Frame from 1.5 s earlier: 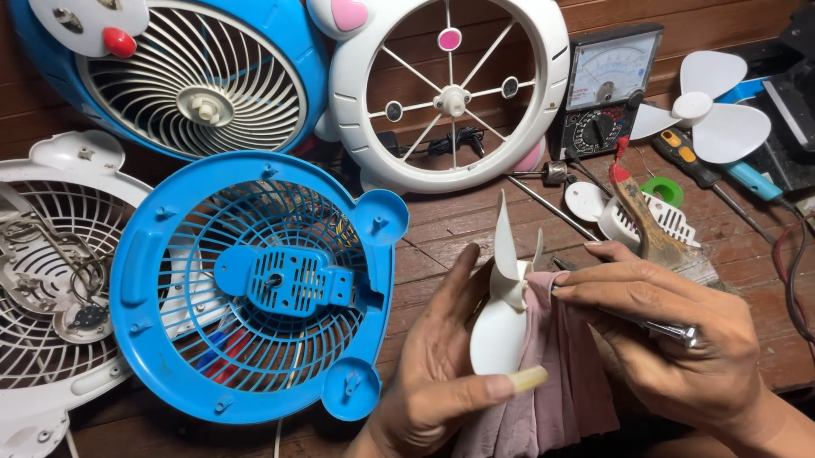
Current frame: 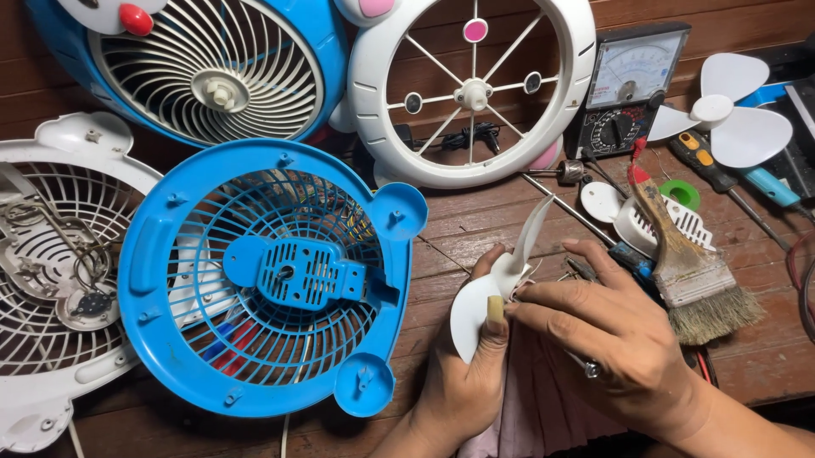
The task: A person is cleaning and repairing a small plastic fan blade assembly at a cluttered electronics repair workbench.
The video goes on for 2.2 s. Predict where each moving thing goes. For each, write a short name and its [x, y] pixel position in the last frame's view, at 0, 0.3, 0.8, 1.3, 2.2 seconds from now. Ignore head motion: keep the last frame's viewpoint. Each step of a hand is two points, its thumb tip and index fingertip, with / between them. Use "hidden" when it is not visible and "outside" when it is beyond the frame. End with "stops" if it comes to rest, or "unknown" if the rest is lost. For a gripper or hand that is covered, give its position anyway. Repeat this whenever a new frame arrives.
left hand: [496, 311]/[495, 249] [478, 308]/[483, 251] [470, 295]/[479, 254] [484, 310]/[493, 254] [470, 313]/[503, 279]
right hand: [551, 326]/[515, 308] [565, 327]/[524, 312] [580, 343]/[546, 316] [547, 329]/[519, 313] [577, 367]/[522, 314]

